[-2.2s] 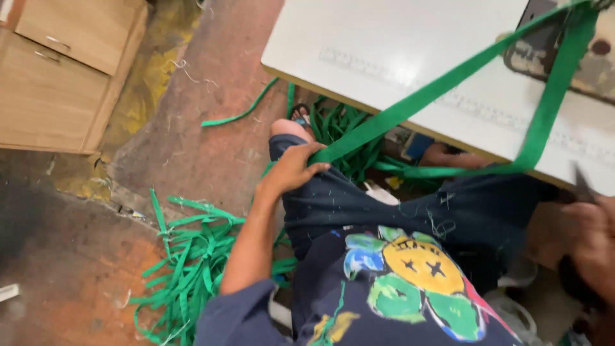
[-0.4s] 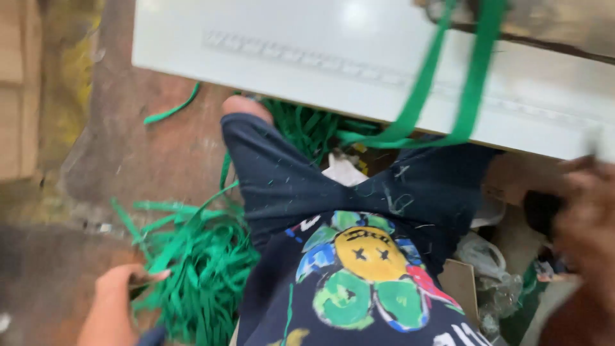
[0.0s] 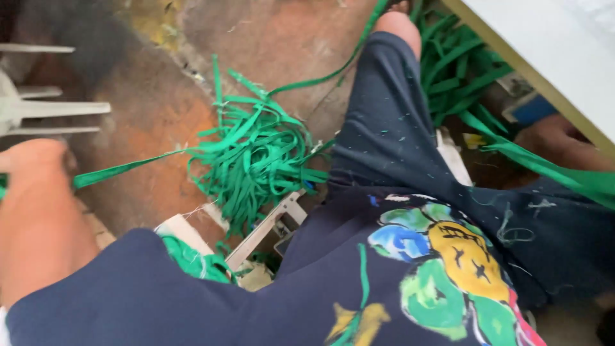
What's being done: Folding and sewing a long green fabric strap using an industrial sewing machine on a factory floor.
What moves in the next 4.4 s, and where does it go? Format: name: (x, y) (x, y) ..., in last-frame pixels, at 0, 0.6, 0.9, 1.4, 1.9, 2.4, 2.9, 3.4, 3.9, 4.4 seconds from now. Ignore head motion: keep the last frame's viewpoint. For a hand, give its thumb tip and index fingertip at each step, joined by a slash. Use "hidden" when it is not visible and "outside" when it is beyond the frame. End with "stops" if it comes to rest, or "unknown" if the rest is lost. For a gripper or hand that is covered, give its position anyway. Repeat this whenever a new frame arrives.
long green fabric strap: (567, 178) (567, 178) (601, 146) outside outside outside outside outside stops
left hand: (87, 177)/(68, 185) (547, 226)/(588, 210) outside outside outside outside outside outside outside outside
right hand: (571, 184)/(603, 189) (592, 279)/(611, 261) (554, 255)/(555, 246) outside outside outside outside outside outside outside

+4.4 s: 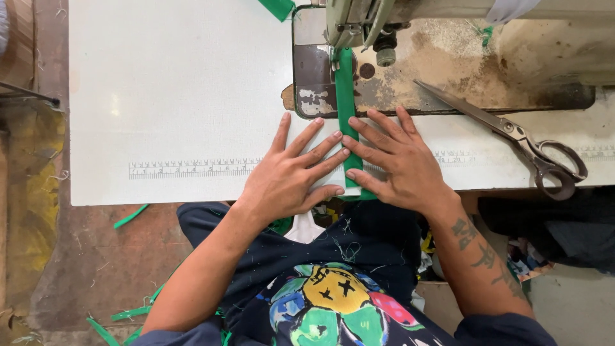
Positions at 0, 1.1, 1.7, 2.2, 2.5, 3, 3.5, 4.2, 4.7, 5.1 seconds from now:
long green fabric strap: (347, 120) (360, 134) (354, 135) (347, 136) (350, 131) (356, 148) (350, 125) (350, 109) (346, 115) (347, 129)
left hand: (344, 192)/(351, 150) outside unknown
right hand: (350, 175)/(342, 137) (349, 119)/(339, 79) (364, 110)/(387, 76) (351, 223)/(362, 228) (341, 245)/(355, 227) (348, 222)/(354, 222) (351, 142)/(360, 115) (340, 132)/(339, 80) (341, 126)/(340, 80) (352, 231)/(358, 215)

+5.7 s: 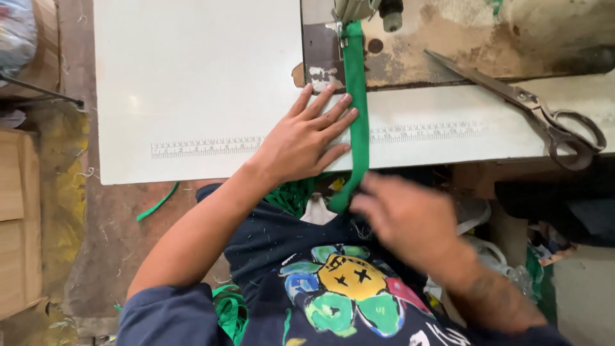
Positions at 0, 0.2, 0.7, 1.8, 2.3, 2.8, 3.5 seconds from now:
long green fabric strap: (358, 120) (359, 114) (358, 101) (360, 101) (359, 104) (358, 108) (362, 109)
large metal scissors: (523, 98) (523, 98) (523, 98) (523, 98) (523, 98) (395, 154) (403, 145)
green fabric strap length: hidden hidden hidden hidden hidden (116, 188) (219, 249)
left hand: (353, 148)/(361, 110) (351, 153)/(361, 122) (350, 151)/(361, 120) (285, 26)/(305, 27) unknown
right hand: (348, 210)/(359, 195) (361, 155)/(355, 102) (358, 144)/(353, 99) (362, 136)/(354, 99) (393, 119)/(397, 79) (390, 155)/(401, 155) (388, 152)/(401, 153)

